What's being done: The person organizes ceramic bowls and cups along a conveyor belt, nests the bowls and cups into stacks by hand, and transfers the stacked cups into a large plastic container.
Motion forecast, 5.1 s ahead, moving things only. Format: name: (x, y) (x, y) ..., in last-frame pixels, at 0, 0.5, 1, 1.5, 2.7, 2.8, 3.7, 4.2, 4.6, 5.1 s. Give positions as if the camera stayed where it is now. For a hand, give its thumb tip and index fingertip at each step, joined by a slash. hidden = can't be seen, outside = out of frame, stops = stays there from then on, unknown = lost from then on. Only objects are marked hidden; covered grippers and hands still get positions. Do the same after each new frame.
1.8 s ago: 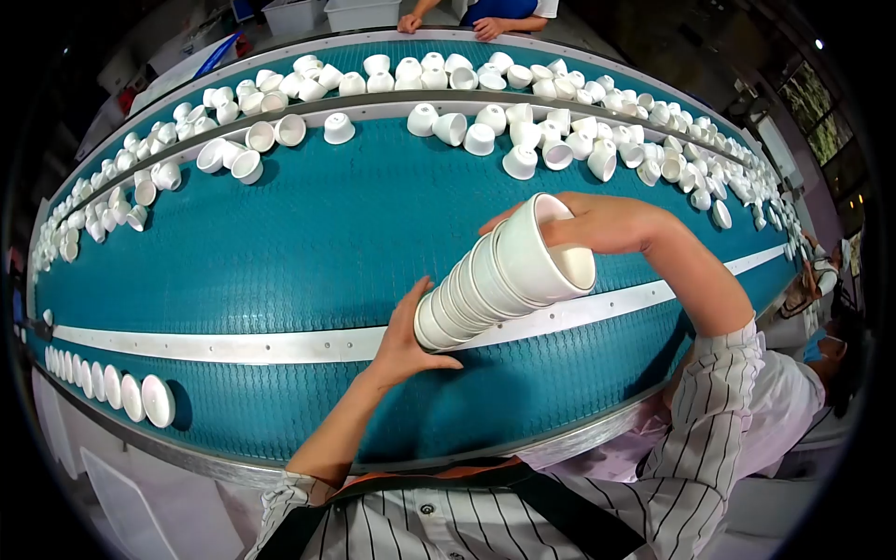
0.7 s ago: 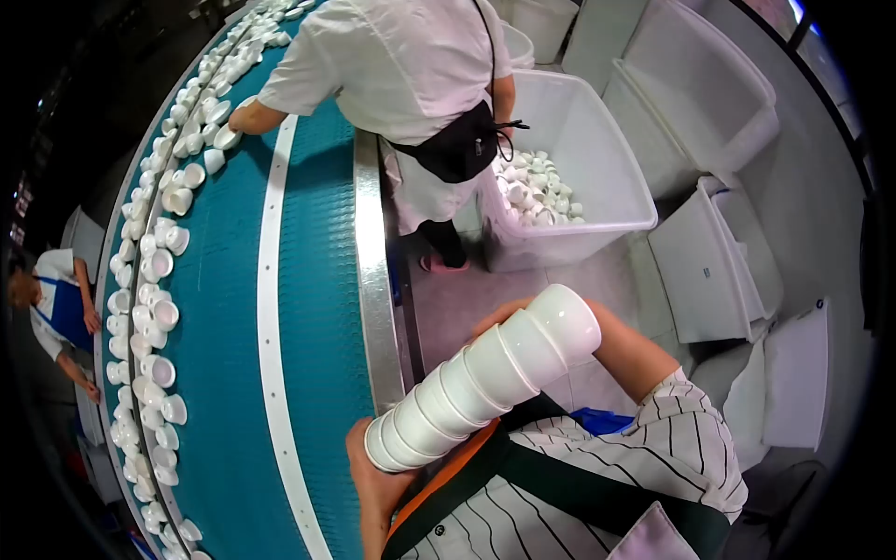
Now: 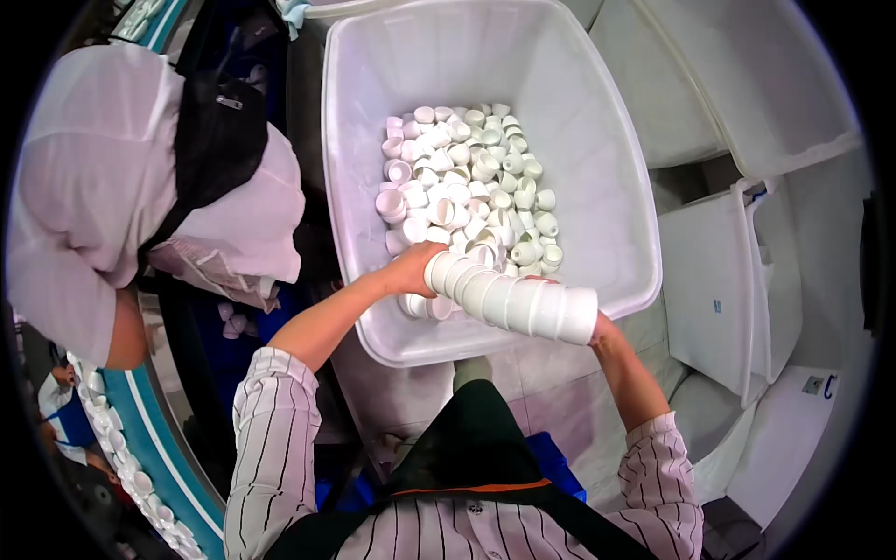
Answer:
stack of white ceramic cups: (510, 300) (449, 229) hidden hidden hidden hidden hidden hidden hidden hidden
stack of white ceramic cups: hidden hidden hidden hidden (155, 458) (146, 456) (104, 394) (95, 352) (92, 322) (76, 277)
white ceramic cup: hidden hidden hidden hidden hidden hidden (72, 431) (78, 405) (72, 326) (55, 281)
white ceramic cup: hidden hidden hidden hidden hidden hidden hidden hidden (32, 333) (46, 318)
left hand: (435, 297)/(448, 255) (415, 240)/(418, 219) (287, 525)/(270, 502) outside (150, 464)/(156, 463) (149, 459)/(152, 455) (106, 384)/(102, 406) (101, 343)/(93, 367) (96, 304)/(86, 332) (81, 257)/(70, 286)
right hand: (549, 296)/(531, 285) (457, 287)/(458, 253) (289, 413)/(280, 400) (173, 538)/(165, 533) (113, 453)/(115, 450) (125, 447)/(125, 444) (95, 392)/(90, 398) (89, 393)/(82, 387) (66, 310)/(62, 326) (49, 312)/(51, 308)

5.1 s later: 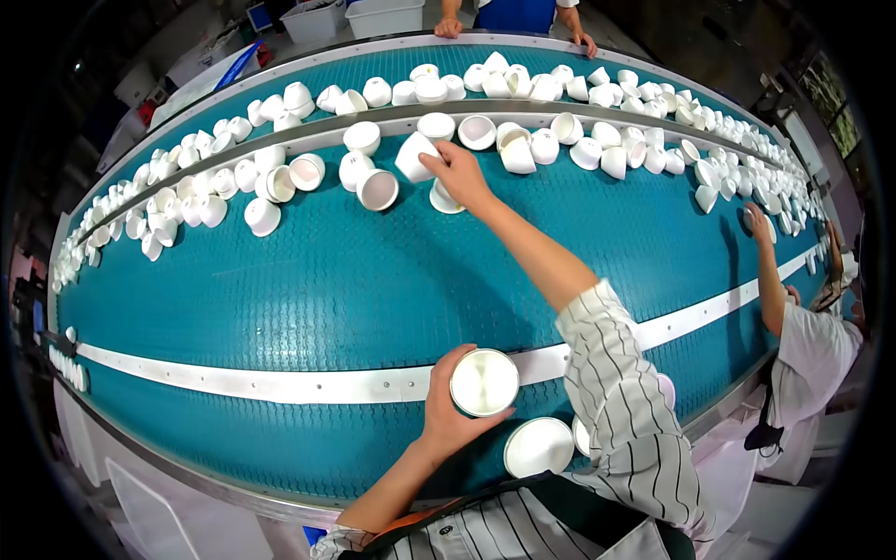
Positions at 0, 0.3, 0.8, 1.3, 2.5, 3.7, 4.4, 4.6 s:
stack of white ceramic cups: (482, 384) (533, 369) (608, 343) (631, 335) (744, 277) (797, 244) (788, 244) (791, 238)
white ceramic cup: (416, 157) (559, 360) (641, 329) hidden hidden hidden hidden hidden
white ceramic cup: (517, 155) (517, 155) (522, 152) (618, 339) hidden hidden hidden hidden
white ceramic cup: (613, 162) (613, 162) (613, 162) (613, 162) (647, 323) hidden hidden hidden
white ceramic cup: hidden hidden (706, 194) (706, 194) (706, 194) (797, 236) (771, 251) (776, 241)
small white ceramic cup: hidden hidden hidden hidden hidden (821, 185) (733, 159) (750, 157)
left hand: (509, 410)/(469, 351) (555, 390)/(514, 339) (629, 372)/(591, 309) (653, 359)/(624, 309) (748, 301)/(740, 254) (791, 275)/(773, 235) (793, 268)/(793, 241) (795, 260)/(793, 230)
right hand: (425, 164)/(433, 160) (568, 388)/(561, 360) (539, 152)/(535, 155) (662, 182)/(661, 163) (656, 133)/(654, 129) (812, 221)/(801, 212) (733, 162)/(736, 159) (756, 157)/(756, 157)

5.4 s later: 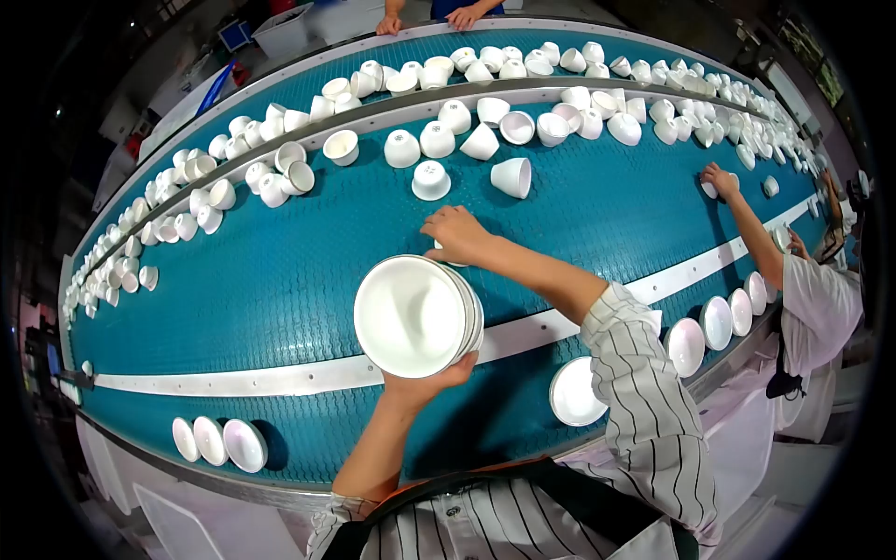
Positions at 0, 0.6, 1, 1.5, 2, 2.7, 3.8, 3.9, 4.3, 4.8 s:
stack of white ceramic cups: (421, 316) (519, 286) (609, 238) (637, 233) (713, 197) (727, 197) (802, 307) (811, 321) (833, 386) (798, 430)
white ceramic cup: (410, 315) (503, 286) hidden hidden hidden hidden hidden hidden hidden hidden
small white ceramic cup: (449, 249) (473, 226) (473, 226) (473, 226) (473, 226) (473, 226) (473, 226) (473, 226) hidden hidden
white ceramic cup: (511, 176) (513, 161) (592, 224) (624, 228) hidden hidden hidden hidden hidden hidden
white ceramic cup: (552, 129) (552, 129) (552, 129) (561, 117) (738, 170) hidden hidden hidden hidden hidden
left hand: (475, 353)/(450, 308) (565, 321)/(519, 266) (633, 289)/(600, 234) (673, 272)/(655, 226) (712, 252)/(681, 200) (702, 270)/(671, 221) (784, 317)/(791, 273) (794, 324)/(803, 283) (823, 367)/(830, 342) (794, 407)/(800, 403)
right hand: (424, 259)/(415, 229) (521, 153)/(518, 147) (619, 127)/(576, 124) (572, 119)/(566, 120) (752, 154)/(719, 136) (746, 154)/(728, 158) (815, 315)/(805, 300) (825, 336)/(817, 322) (839, 401)/(836, 393) (800, 445)/(795, 441)

